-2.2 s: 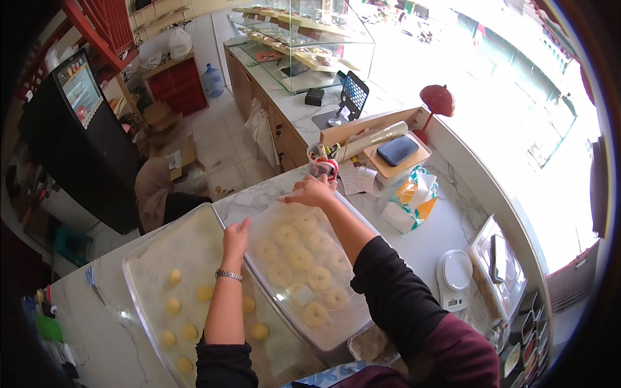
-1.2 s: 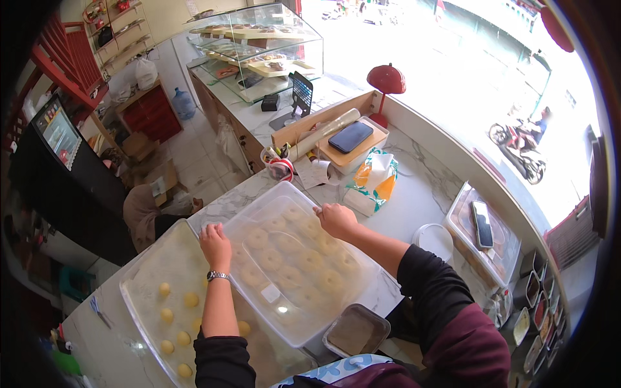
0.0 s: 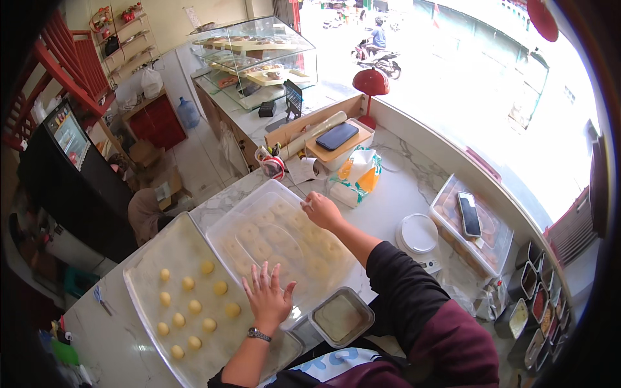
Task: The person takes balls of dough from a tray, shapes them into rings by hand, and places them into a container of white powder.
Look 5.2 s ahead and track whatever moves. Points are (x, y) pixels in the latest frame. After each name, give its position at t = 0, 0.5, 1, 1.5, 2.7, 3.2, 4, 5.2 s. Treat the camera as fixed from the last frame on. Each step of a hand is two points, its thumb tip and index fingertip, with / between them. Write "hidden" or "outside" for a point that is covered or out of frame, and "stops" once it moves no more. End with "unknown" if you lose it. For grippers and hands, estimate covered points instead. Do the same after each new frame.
left hand: (293, 285)/(276, 267) (288, 283)/(277, 273) (294, 285)/(282, 277) (320, 303)/(296, 277) (231, 255)/(232, 260) (233, 263)/(235, 268) (236, 266)/(238, 271) (237, 267)/(237, 268)
right hand: (300, 202)/(309, 201) (336, 235)/(342, 222) (307, 279)/(295, 269) (321, 245)/(319, 226) (315, 204)/(324, 200) (306, 192)/(312, 192) (283, 173)/(279, 170) (247, 197)/(251, 194)

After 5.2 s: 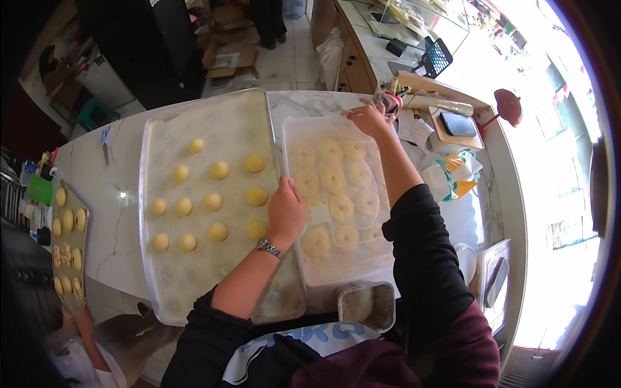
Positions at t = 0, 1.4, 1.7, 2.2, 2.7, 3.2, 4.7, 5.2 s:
clear plastic container of dough rings: (338, 202) (338, 234) (338, 234) (338, 234) hidden hidden hidden hidden
clear plastic lid: (338, 199) (340, 227) (340, 227) (340, 227) hidden hidden hidden hidden
wooden cabinet door: hidden hidden hidden outside outside outside outside (102, 374)
left hand: (293, 182)/(290, 181) (292, 384)/(284, 372) unknown
right hand: (343, 115)/(346, 114) (334, 181)/(327, 157) (346, 176)/(338, 152) (193, 372)/(187, 369) outside outside outside (95, 358)/(97, 357)

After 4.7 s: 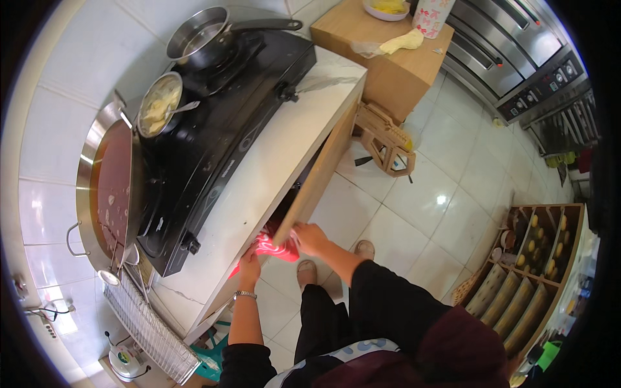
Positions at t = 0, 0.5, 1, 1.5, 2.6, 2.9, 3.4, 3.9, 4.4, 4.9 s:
flour-lined plastic container: hidden hidden (275, 133) (280, 133) (341, 251) (332, 281) (309, 292) (281, 325) (293, 335) (294, 357)
clear plastic lid: hidden hidden hidden hidden (342, 248) (333, 277) (309, 289) (280, 321) (290, 332) (291, 356)
wooden cabinet door: (318, 170) (396, 169) (401, 156) (400, 159) (401, 156) (398, 156) (382, 180) (311, 176) (316, 163) (313, 168)
red printed bag: (272, 248) (268, 235) (261, 245) stops
left hand: (254, 253)/(258, 243) (275, 240)/(274, 239) (253, 154)/(249, 165) (253, 151)/(245, 150) (287, 277)/(289, 285) (286, 299)/(289, 306) (261, 323)/(265, 329) (247, 356)/(252, 359) (274, 372)/(280, 375) outside
right hand: (300, 242)/(295, 234) (441, 217)/(436, 217) (448, 201)/(455, 198) (450, 200)/(457, 196) (445, 200)/(453, 197) (443, 202)/(451, 201) (404, 231)/(412, 227) (302, 220)/(289, 215) (289, 190)/(270, 198) (310, 295)/(322, 292)

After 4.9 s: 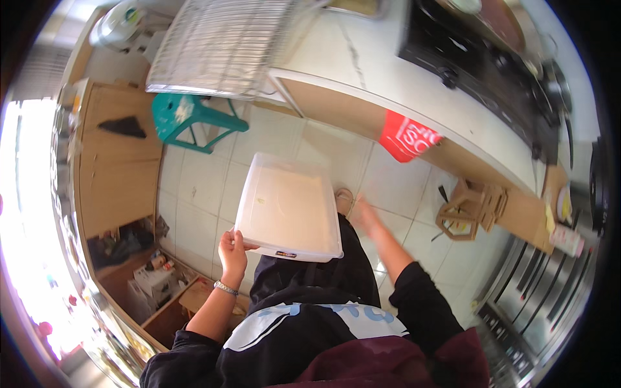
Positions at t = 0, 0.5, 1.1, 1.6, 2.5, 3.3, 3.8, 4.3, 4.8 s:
flour-lined plastic container: (289, 210) (192, 224) (136, 290) (125, 297) (103, 326) (108, 323) (103, 330) (108, 326) (123, 347)
clear plastic lid: (289, 207) (173, 230) (124, 304) (115, 308) (95, 333) (94, 338) (102, 338) (82, 334) (63, 273)
left hand: (238, 230)/(241, 237) (189, 288)/(194, 287) (155, 320)/(156, 316) (141, 317)/(145, 319) (119, 344)/(119, 339) (124, 346)/(121, 342) (105, 332)/(117, 338) (122, 335)/(125, 332) (132, 353)/(136, 353)
right hand: (364, 196)/(357, 203) (233, 221)/(237, 205) (144, 240)/(145, 229) (118, 248)/(115, 240) (80, 306)/(83, 306) (83, 326)/(85, 322) (82, 318)/(85, 318) (67, 303)/(71, 307) (48, 247)/(50, 248)

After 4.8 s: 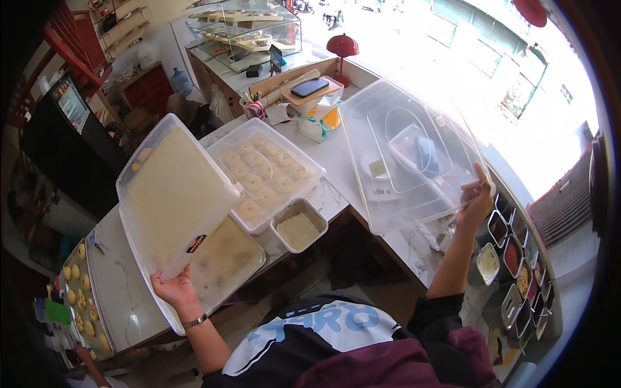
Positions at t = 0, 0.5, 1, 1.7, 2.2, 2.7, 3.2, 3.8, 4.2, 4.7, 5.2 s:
flour-lined plastic container: (177, 199) (168, 240) (161, 286) (195, 325) (239, 318) (235, 312) (223, 312) (229, 322) (216, 326) (216, 278) (216, 268)
clear plastic lid: (412, 150) (372, 168) (368, 179) stops
small metal flour tin: (299, 225) (299, 225) (299, 225) (278, 240) (227, 276) (300, 193) (305, 204) (307, 220) stops
left hand: (155, 270)/(158, 254) (158, 324)/(158, 307) (170, 373)/(161, 351) outside/(185, 378) (215, 385)/(212, 366) (212, 385)/(206, 366) outside/(199, 367) (214, 383)/(216, 359) (176, 387)/(182, 359) outside/(143, 387) outside
right hand: (484, 177)/(474, 164) (431, 186)/(424, 177) (424, 197)/(439, 194) (299, 230)/(307, 221) (254, 273)/(253, 271) (318, 198)/(319, 192) (321, 208)/(324, 209) (301, 324)/(269, 273) (281, 329)/(255, 285) (289, 327)/(279, 294) (276, 331)/(263, 308)

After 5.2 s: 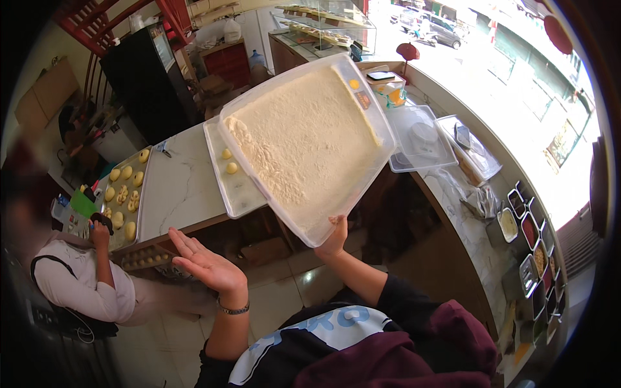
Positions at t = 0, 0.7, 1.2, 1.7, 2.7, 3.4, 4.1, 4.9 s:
flour-lined plastic container: (307, 147) (296, 137) (322, 82) (341, 79) (364, 79) (373, 77) (375, 75) (287, 156)
left hand: (176, 261)/(173, 227) (201, 195)/(217, 182) (284, 147)/(277, 132) (302, 137)/(286, 121) (320, 139)/(301, 116) (328, 136)/(311, 112) (342, 134)/(322, 110) (291, 237)/(306, 214)
right hand: (336, 215)/(327, 201) (342, 211)/(355, 182) (409, 90)/(401, 87) (404, 64)/(405, 61) (416, 73)/(412, 72) (425, 74)/(421, 71) (422, 71)/(417, 68) (363, 165)/(360, 134)

